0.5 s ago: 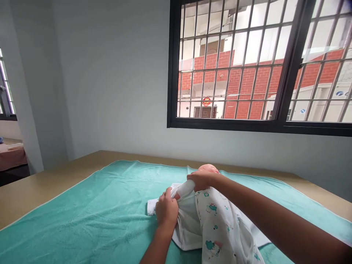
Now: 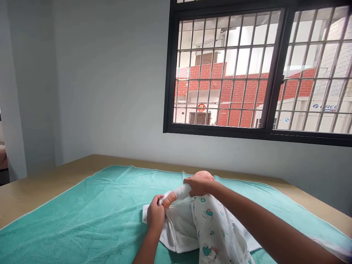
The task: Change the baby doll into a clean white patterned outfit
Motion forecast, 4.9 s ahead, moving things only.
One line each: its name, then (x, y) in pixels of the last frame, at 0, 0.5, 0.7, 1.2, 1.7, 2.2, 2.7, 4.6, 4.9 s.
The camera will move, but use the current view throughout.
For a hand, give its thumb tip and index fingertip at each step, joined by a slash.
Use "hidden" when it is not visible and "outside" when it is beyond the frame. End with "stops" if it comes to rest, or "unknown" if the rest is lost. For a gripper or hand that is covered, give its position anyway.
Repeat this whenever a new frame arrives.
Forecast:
baby doll: hidden hidden (197, 197) (201, 198) (201, 198) (201, 198) (199, 200) hidden (190, 200)
white shirt with teal print: (183, 226) (230, 220) (230, 220) (230, 220) (229, 225) (226, 223) (228, 225) (231, 232) (238, 237)
left hand: (163, 203)/(165, 199) (149, 193)/(149, 194) (153, 192)/(153, 194) (161, 193)/(161, 195) (163, 201)/(163, 198) (189, 201)/(188, 198) (227, 214)/(225, 205) unknown

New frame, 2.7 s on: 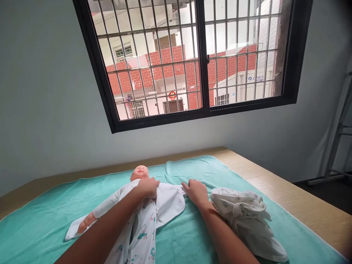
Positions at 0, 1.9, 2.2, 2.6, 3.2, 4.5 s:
baby doll: (137, 191) hidden (123, 195) stops
white shirt with teal print: (165, 202) (154, 210) (157, 213) (151, 209) stops
white pants with teal print: (137, 235) (137, 235) (137, 235) (137, 235) (137, 235) (118, 227)
right hand: (184, 183)/(189, 188) (188, 187)/(188, 191) (188, 187)/(188, 191) (173, 179)/(173, 184) (136, 237)/(142, 196) (129, 237)/(135, 214)

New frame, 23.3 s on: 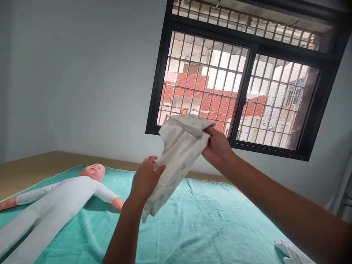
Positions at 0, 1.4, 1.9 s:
white shirt with pale pattern: (176, 158) (175, 225) (210, 226)
left hand: (162, 165)/(158, 160) (178, 164)/(175, 163) (156, 195)/(156, 197)
right hand: (199, 125)/(196, 121) (202, 234)/(201, 238) unknown

